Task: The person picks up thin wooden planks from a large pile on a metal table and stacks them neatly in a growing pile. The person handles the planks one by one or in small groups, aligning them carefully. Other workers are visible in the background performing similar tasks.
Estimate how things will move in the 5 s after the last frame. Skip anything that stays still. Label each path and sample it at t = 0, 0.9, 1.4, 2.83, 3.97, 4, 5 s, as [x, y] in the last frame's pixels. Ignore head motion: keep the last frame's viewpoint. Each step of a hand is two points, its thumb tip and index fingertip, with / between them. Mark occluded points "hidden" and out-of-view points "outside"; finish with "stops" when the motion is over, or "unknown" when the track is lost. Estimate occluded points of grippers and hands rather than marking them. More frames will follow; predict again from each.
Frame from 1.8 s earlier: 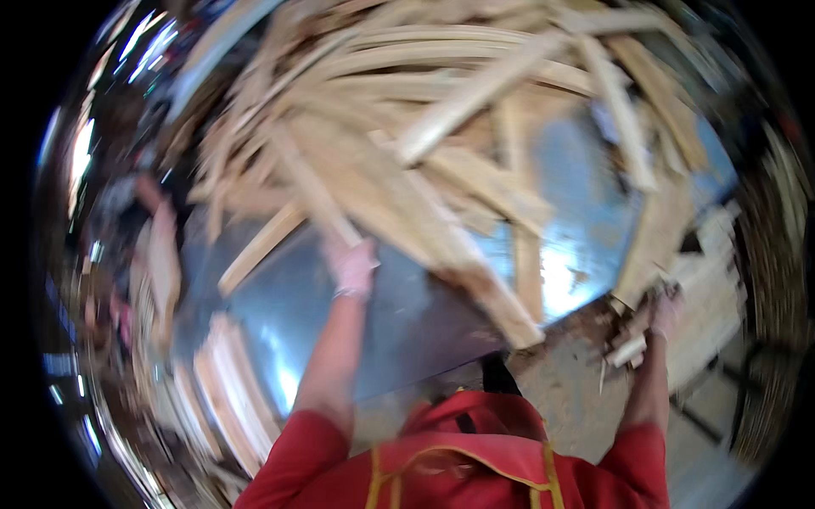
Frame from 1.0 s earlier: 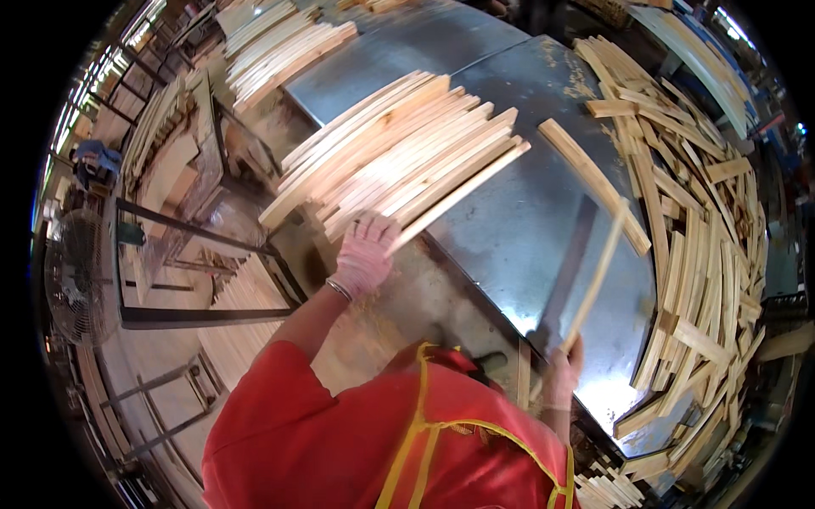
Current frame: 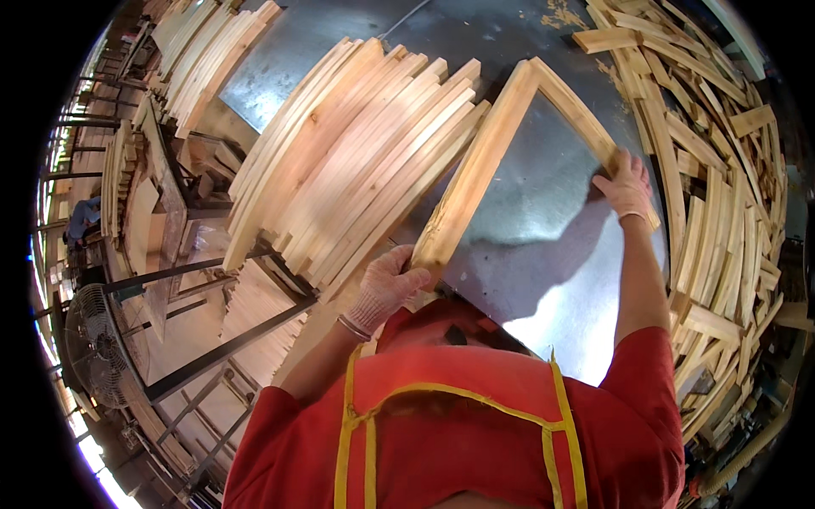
thin wooden plank: [596, 137] [424, 202] [424, 202] hidden hidden hidden hidden
stack of aligned planks: [350, 155] [329, 158] [326, 144] stops
large bundle of planks: hidden [402, 187] [395, 184] [619, 47] [431, 190] [430, 189] [439, 171]
left hand: [428, 271]/[427, 259] [313, 244]/[308, 231] [298, 259]/[272, 250] [488, 100]/[453, 23] [339, 303]/[341, 310] [339, 303]/[343, 309] [394, 231]/[386, 197]
right hand: [599, 179]/[625, 149] [428, 238]/[442, 219] [399, 241]/[421, 207] [603, 136]/[628, 116] [443, 224]/[466, 199] [440, 225]/[462, 199] [444, 213]/[461, 202]

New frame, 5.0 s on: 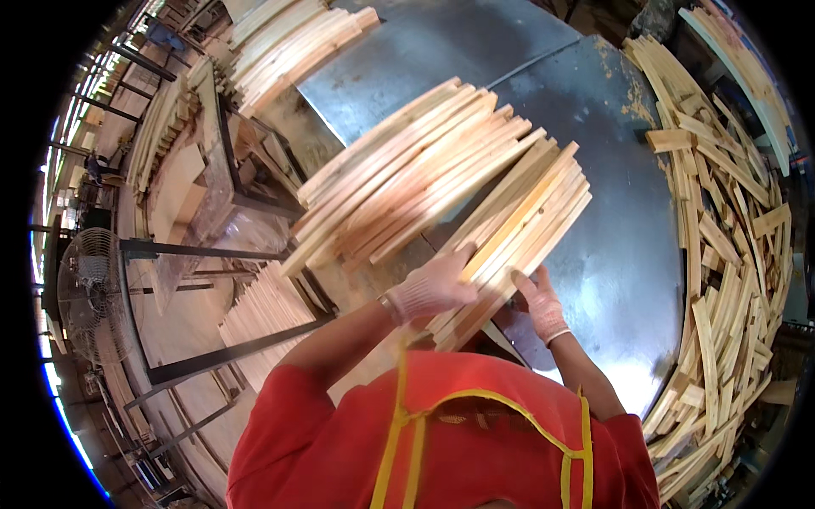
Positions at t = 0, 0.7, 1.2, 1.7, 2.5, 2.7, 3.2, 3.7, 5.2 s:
stack of aligned planks: [407, 172] [408, 157] [352, 89] stops
large bundle of planks: [516, 235] [471, 193] [386, 106] hidden hidden hidden hidden hidden hidden
pair of wooden planks: hidden hidden hidden [717, 334] [698, 298] [641, 227] [434, 108] hidden hidden
thin wooden plank: hidden hidden hidden hidden [701, 310] [701, 310] [701, 310] [701, 310] [578, 216]
left hand: [477, 287]/[469, 251] [372, 219]/[378, 188] [298, 130]/[304, 106] [334, 121]/[332, 91] [508, 263]/[524, 220] [544, 260]/[551, 213] [382, 165]/[376, 152] [458, 219]/[471, 182] [457, 233]/[482, 206]
right hand: [514, 277]/[525, 268] [478, 238]/[493, 234] [373, 128]/[386, 140] [532, 218]/[541, 218] [624, 273]/[625, 275] [505, 247]/[520, 238] [544, 287]/[553, 284] [657, 309]/[648, 316] [685, 275]/[678, 281]

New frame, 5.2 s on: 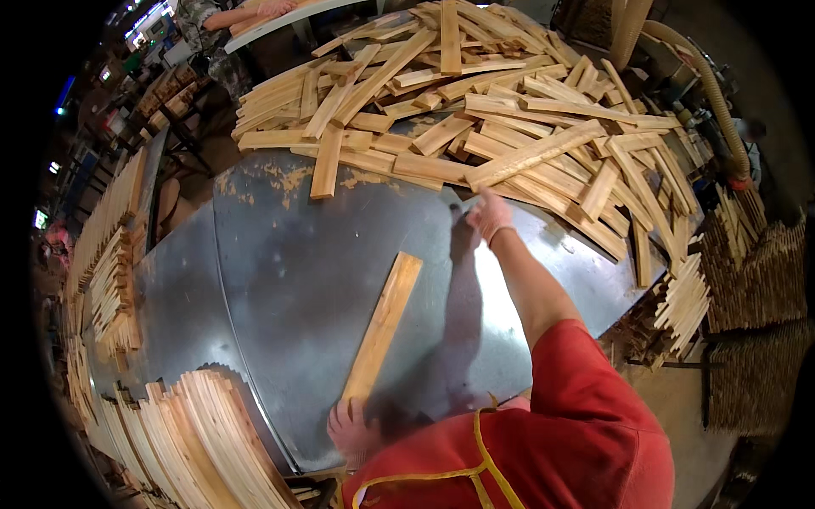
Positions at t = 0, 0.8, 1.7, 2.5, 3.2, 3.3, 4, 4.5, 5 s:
stack of aligned planks: [210, 439] [210, 439] [210, 439] [226, 460] [219, 442] stops
thin wooden plank: [382, 328] [366, 342] [358, 276] hidden hidden hidden hidden hidden hidden
thin wooden plank: [535, 154] [379, 327] [321, 324] hidden hidden hidden hidden hidden hidden
small bunch of planks: hidden hidden hidden hidden hidden [443, 228] [521, 159] [392, 317] [297, 426]
left hand: [373, 423]/[353, 399] [354, 404]/[342, 381] [355, 401]/[332, 375] [202, 469]/[192, 467] [214, 482]/[209, 480] [215, 482]/[204, 479] [331, 447]/[306, 425] [384, 389]/[351, 350] [347, 435]/[310, 414]
right hand: [480, 184]/[483, 196] [378, 431]/[375, 421] [375, 356]/[361, 336] [257, 468]/[249, 443] [240, 475]/[231, 461] [255, 462]/[246, 447] [498, 164]/[515, 186] [373, 369]/[392, 343] [340, 431]/[338, 415]

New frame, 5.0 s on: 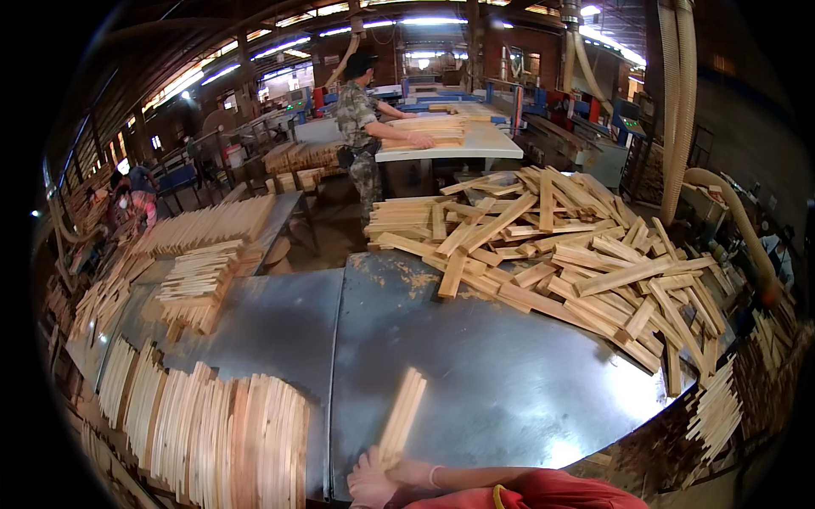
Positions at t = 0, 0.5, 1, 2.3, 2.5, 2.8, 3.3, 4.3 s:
small bunch of planks: [402, 417] [303, 448] hidden hidden hidden hidden hidden hidden
thin wooden plank: [558, 312] [558, 312] [558, 312] [541, 325] [532, 337] [445, 370] hidden hidden
left hand: [398, 478]/[373, 450] [322, 489]/[298, 472] [361, 490]/[337, 465] [518, 421]/[506, 400] [512, 425]/[501, 411] [474, 398]/[448, 392] [310, 477]/[293, 468] [464, 439]/[451, 423]
right hand: [386, 479]/[387, 469] [543, 324]/[546, 264] [589, 263]/[615, 128] [580, 360]/[583, 333] [563, 382]/[565, 376] [467, 437]/[462, 418] [536, 405]/[537, 394] [587, 384]/[603, 366]

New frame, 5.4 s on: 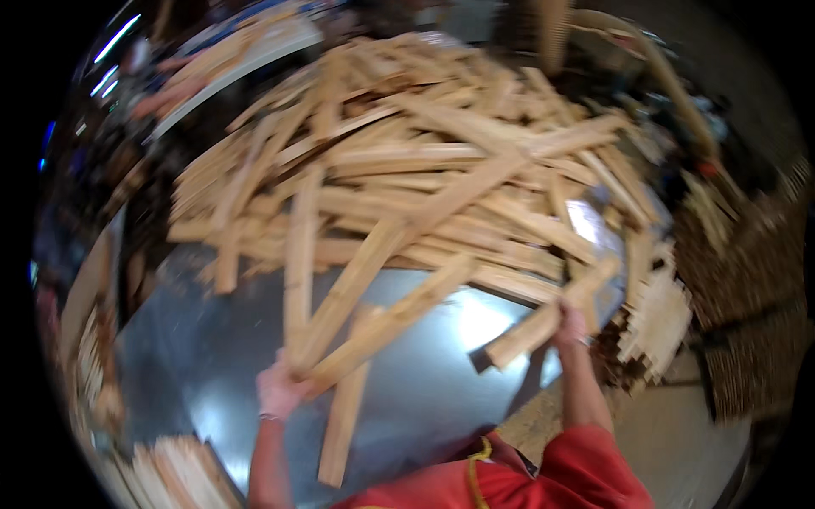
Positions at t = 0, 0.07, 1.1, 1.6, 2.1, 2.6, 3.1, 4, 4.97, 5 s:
thin wooden plank: [346, 397] [346, 397] [346, 397] [346, 397] [333, 419] [241, 493] [244, 508] [244, 508] hidden hidden
bunch of three planks: [346, 295] [336, 296] [264, 455] [233, 508] [233, 508] hidden hidden hidden hidden hidden
thin wooden plank: [554, 314] [552, 324] [384, 371] [406, 349] [352, 396] [320, 447] [262, 385] [264, 386] [246, 496] [246, 496]
thin wooden plank: [461, 193] [461, 193] [461, 193] [461, 193] [461, 193] [461, 193] [461, 193] [250, 387] outside outside
pair of wooden planks: hidden hidden [321, 312] [321, 312] [321, 312] [321, 312] [321, 312] [321, 312] [300, 442] [323, 420]
left hand: [313, 386]/[291, 356] [321, 394]/[298, 368] [316, 484]/[307, 482] [279, 498]/[246, 493] [344, 448]/[316, 427] outside [311, 451]/[287, 435] [314, 443]/[290, 419] outside outside
right hand: [560, 299]/[558, 298] [558, 311]/[556, 306] [331, 460]/[323, 443] [457, 299]/[460, 298] [361, 410]/[363, 390] [338, 440]/[325, 418] [289, 332]/[279, 303] [411, 313]/[416, 259] [335, 427]/[315, 395] [360, 400]/[341, 362]

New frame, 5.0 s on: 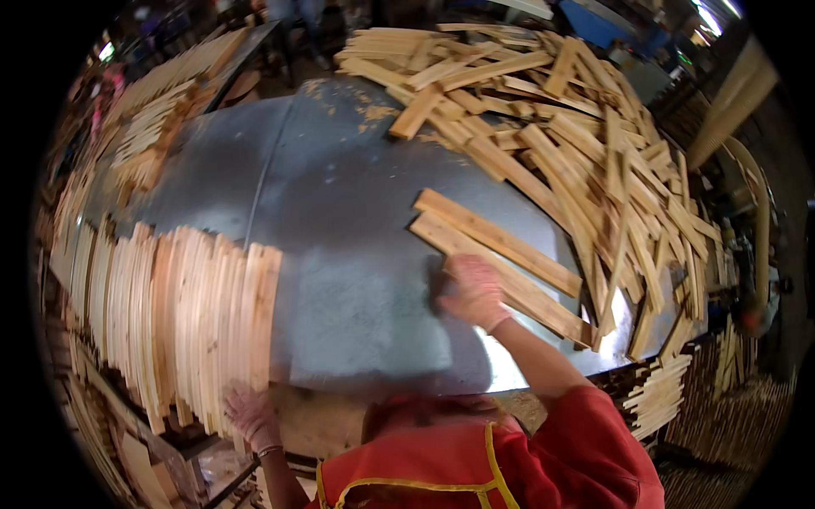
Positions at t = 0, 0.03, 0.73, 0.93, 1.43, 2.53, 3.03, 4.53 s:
pair of wooden planks: [499, 280] [507, 277] [478, 266] [458, 269] [263, 339] hidden hidden hidden
thin wooden plank: [497, 242] [497, 242] [497, 242] [497, 242] [446, 262] hidden hidden hidden
thin wooden plank: [615, 172] [615, 172] [614, 214] [587, 209] [458, 272] hidden hidden hidden
small bunch of planks: hidden hidden hidden hidden hidden [563, 187] [544, 252] [399, 321]
thin wooden plank: hidden hidden hidden hidden hidden [653, 241] [653, 241] [587, 286]
left hand: [267, 398]/[239, 378] [266, 396]/[236, 375] [423, 313]/[427, 310] [413, 334]/[409, 319] [278, 380]/[247, 362] [427, 370]/[414, 334] [480, 349]/[466, 317] [372, 333]/[412, 330]
right hand: [437, 308]/[442, 267] [473, 297]/[484, 255] [578, 233]/[601, 218] [558, 256]/[576, 226] [455, 292]/[451, 256] [566, 217]/[587, 195] [541, 265]/[560, 234] [535, 330]/[525, 320]

